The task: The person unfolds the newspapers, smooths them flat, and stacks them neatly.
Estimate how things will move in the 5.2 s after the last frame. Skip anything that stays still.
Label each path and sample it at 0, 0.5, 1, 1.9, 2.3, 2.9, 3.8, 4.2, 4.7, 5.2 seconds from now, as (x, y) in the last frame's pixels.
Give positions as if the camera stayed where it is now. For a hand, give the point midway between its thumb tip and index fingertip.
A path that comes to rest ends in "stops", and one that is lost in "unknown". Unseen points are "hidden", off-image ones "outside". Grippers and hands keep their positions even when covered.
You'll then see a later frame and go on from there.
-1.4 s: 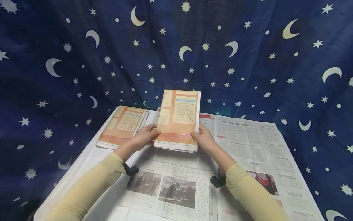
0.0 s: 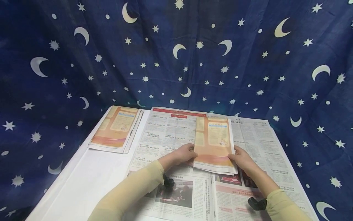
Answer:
newspaper with orange back page: (214, 144) (214, 145) (214, 146) (213, 144) (213, 145) (212, 144) (210, 141) (204, 141) (195, 142) (192, 143)
right hand: (231, 151) (230, 153) (230, 153) (232, 151) (233, 155) (229, 154) (215, 152) (202, 144) (181, 151) (214, 143)

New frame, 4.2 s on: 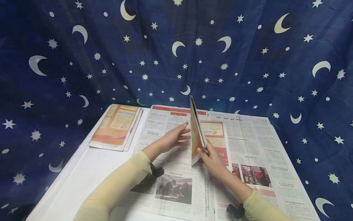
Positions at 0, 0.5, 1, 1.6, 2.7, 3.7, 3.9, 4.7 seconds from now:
newspaper with orange back page: (203, 138) (194, 140) (192, 141) (192, 140) (192, 141) (196, 145) stops
left hand: (189, 125) (181, 124) (168, 127) (161, 132) (160, 135) (160, 140) stops
right hand: (201, 142) (181, 148) (214, 140) (235, 141) (232, 139) (233, 149) stops

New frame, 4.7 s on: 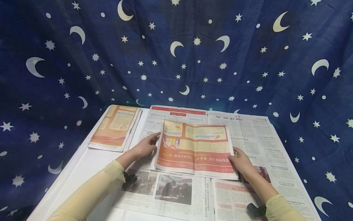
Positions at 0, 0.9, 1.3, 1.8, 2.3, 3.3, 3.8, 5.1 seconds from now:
newspaper with orange back page: (195, 148) (196, 148) (197, 146) (197, 145) (197, 148) (198, 147) (198, 152) (200, 160)
left hand: (159, 140) (163, 142) (166, 137) (165, 131) (164, 122) (166, 116) (164, 124) (187, 139)
right hand: (232, 151) (229, 159) (233, 153) (230, 141) (238, 129) (236, 127) (235, 133) (241, 139)

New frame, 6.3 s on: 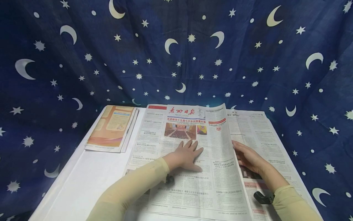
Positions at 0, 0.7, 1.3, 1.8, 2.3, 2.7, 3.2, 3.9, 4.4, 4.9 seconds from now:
right hand: (232, 142) (232, 143) (230, 142) (229, 141) (230, 141) (231, 142) (227, 138) (223, 138) (227, 138) (237, 137)

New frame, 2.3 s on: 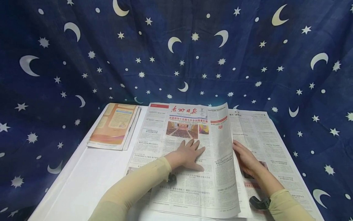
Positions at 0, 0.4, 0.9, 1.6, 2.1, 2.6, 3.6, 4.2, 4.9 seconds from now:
newspaper with orange back page: (199, 157) (199, 157) (199, 157) (202, 158) (204, 157) (203, 155) (197, 151) (195, 151) (203, 155)
right hand: (232, 141) (233, 141) (230, 138) (225, 137) (229, 137) (239, 137) (261, 135) (278, 136) (289, 142)

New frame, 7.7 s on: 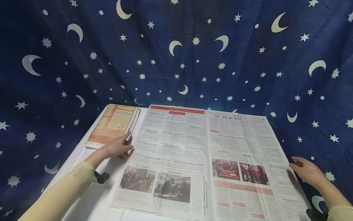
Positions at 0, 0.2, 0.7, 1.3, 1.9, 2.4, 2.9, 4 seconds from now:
left hand: (132, 140) (132, 140) (135, 137) (123, 131) (103, 130) (98, 130) (94, 131) (97, 135)
right hand: (295, 162) (287, 158) (256, 149) (205, 146) (174, 141) (157, 138) (140, 140) (134, 144)

